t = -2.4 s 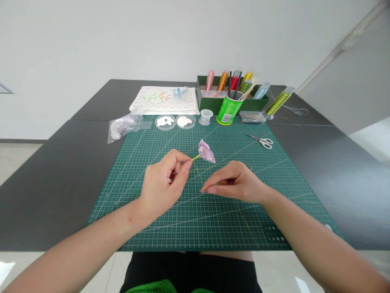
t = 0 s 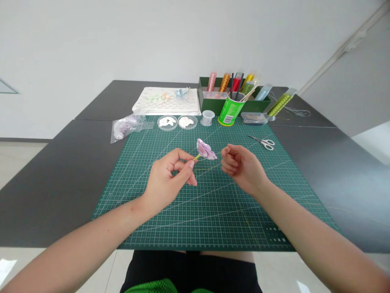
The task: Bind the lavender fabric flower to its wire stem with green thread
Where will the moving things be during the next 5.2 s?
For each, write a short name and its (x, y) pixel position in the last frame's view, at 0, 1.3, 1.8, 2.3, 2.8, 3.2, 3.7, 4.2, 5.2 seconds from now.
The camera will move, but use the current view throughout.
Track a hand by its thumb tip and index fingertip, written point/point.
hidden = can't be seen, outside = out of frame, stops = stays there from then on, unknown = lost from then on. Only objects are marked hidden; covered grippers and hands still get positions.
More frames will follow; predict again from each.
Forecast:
lavender fabric flower on wire stem: (205, 151) (216, 176) (230, 189) (204, 149) (214, 165) (230, 192) (214, 162) (209, 156) (205, 153)
thin green thread: (211, 165) (211, 175) (202, 168) (198, 174) (209, 173) (201, 169) (199, 178) (198, 176) hidden
left hand: (194, 161)/(193, 168) (202, 179)/(200, 185) (210, 189)/(207, 196) (187, 159)/(188, 167) (200, 170)/(196, 175) (211, 190)/(207, 196) (197, 171)/(196, 176) (195, 165)/(197, 169) (192, 163)/(195, 167)
right hand: (225, 145)/(225, 156) (222, 177)/(214, 177) (213, 156)/(205, 156) (208, 183)/(200, 184) (222, 184)/(211, 180) (216, 169)/(207, 166) (207, 182)/(199, 182) (206, 186)/(197, 185) (206, 170)/(195, 166)

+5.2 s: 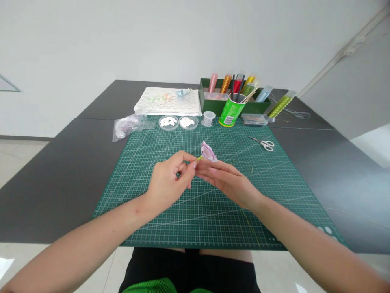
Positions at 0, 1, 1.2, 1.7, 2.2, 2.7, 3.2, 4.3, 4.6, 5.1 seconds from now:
lavender fabric flower on wire stem: (207, 153) (226, 188) (230, 192) (227, 177) (204, 147) (215, 167) (229, 192) (208, 152) (210, 154) (204, 151)
thin green thread: hidden (205, 169) (202, 169) (203, 170) (197, 180) (213, 189) (206, 168) (205, 167) (210, 168) (195, 173)
left hand: (194, 162)/(196, 167) (210, 185)/(208, 188) (213, 190)/(210, 194) (205, 180)/(208, 184) (188, 157)/(188, 164) (198, 170)/(197, 176) (208, 189)/(207, 197) (198, 161)/(194, 168) (198, 161)/(195, 168) (190, 160)/(189, 166)
right hand: (208, 169)/(196, 166) (223, 166)/(212, 168) (219, 163)/(210, 165) (211, 169)/(204, 172) (206, 194)/(199, 194) (231, 200)/(217, 202) (217, 158)/(209, 158) (215, 151)/(211, 163) (220, 148)/(219, 150) (202, 179)/(194, 186)

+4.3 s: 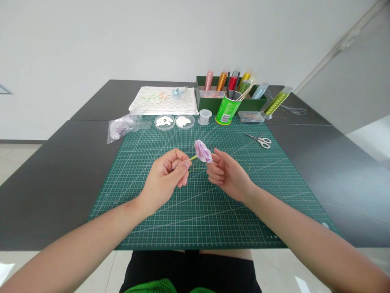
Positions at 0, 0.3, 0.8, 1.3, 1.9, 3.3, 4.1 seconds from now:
lavender fabric flower on wire stem: (202, 152) (204, 154) (199, 151) (214, 173) (217, 173) (222, 184) (208, 160)
thin green thread: (201, 167) (206, 167) (190, 173) (201, 173) hidden (198, 167) hidden
left hand: (193, 161)/(188, 168) (192, 162)/(190, 169) (185, 161)/(184, 167) (195, 172)/(193, 178) (197, 176)/(197, 182) (202, 182)/(204, 187) (194, 165)/(191, 173)
right hand: (211, 150)/(206, 163) (216, 147)/(215, 149) (197, 179)/(190, 187) (209, 178)/(198, 178) (201, 168)/(196, 171) (225, 150)/(201, 163) (206, 177)/(198, 186)

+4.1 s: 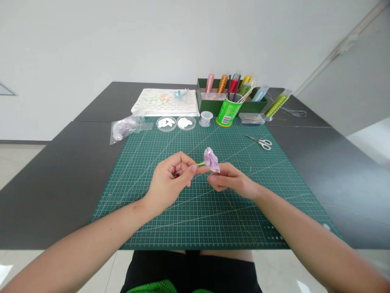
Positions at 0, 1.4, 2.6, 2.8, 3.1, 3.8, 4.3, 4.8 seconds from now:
lavender fabric flower on wire stem: (211, 160) (213, 160) (209, 158) (202, 150) (198, 145) (216, 175) (222, 183) (222, 184)
left hand: (197, 166)/(194, 173) (200, 169)/(199, 176) (204, 170)/(200, 177) (199, 164)/(195, 172) (194, 159)/(191, 166) (201, 182)/(200, 189) (203, 192)/(202, 198) (203, 193)/(203, 199)
right hand: (208, 178)/(201, 186) (203, 167)/(202, 169) (203, 167)/(203, 168) (204, 166)/(204, 169) (204, 170)/(203, 172) (215, 172)/(206, 173) (211, 160)/(203, 161) (210, 161)/(203, 163)

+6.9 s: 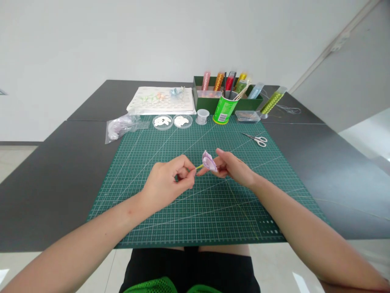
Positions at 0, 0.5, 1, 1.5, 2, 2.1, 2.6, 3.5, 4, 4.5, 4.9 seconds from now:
lavender fabric flower on wire stem: (208, 162) (203, 154) (200, 150) (198, 148) (205, 158) (206, 163) (221, 185) (197, 145) (219, 179) (218, 172) (209, 160)
thin green thread: (197, 171) (195, 172) (203, 162) (190, 163) (196, 172) (199, 169) (195, 168) (194, 175) (203, 168) (198, 166) hidden
left hand: (193, 172)/(191, 177) (192, 166)/(193, 166) (188, 163)/(191, 166) (186, 161)/(189, 164) (192, 166)/(190, 171) (193, 171)/(192, 176) (200, 184)/(200, 190) (182, 155)/(183, 159) (201, 177)/(203, 180) (196, 174)/(198, 177) (192, 167)/(191, 174)
right hand: (214, 149)/(201, 179) (218, 156)/(198, 181) (209, 150)/(207, 147) (199, 171)/(186, 164) (208, 178)/(195, 180) (212, 173)/(199, 174) (210, 158)/(198, 156) (208, 188)/(196, 192) (218, 165)/(206, 167) (208, 165)/(200, 168) (202, 174)/(201, 183)

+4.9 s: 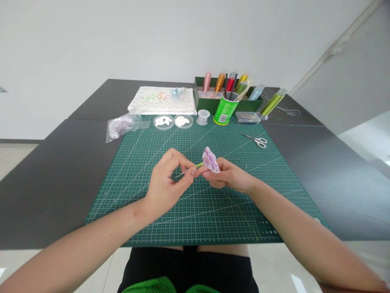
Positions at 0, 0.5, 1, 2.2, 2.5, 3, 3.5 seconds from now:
lavender fabric flower on wire stem: (210, 160) (210, 162) (204, 155) (199, 146) (192, 140) (213, 170) (222, 186)
thin green thread: hidden hidden hidden (195, 161) (189, 169) (206, 175) (196, 167)
left hand: (193, 167)/(192, 174) (194, 167)/(190, 176) (189, 163)/(189, 171) (194, 160)/(189, 167) (186, 153)/(183, 161) (196, 178)/(195, 185) (201, 188)/(201, 196)
right hand: (203, 174)/(201, 183) (212, 147)/(215, 148) (198, 167)/(189, 162) (200, 162)/(196, 163) (197, 172)/(192, 174) (213, 175)/(207, 177) (201, 166)/(197, 166)

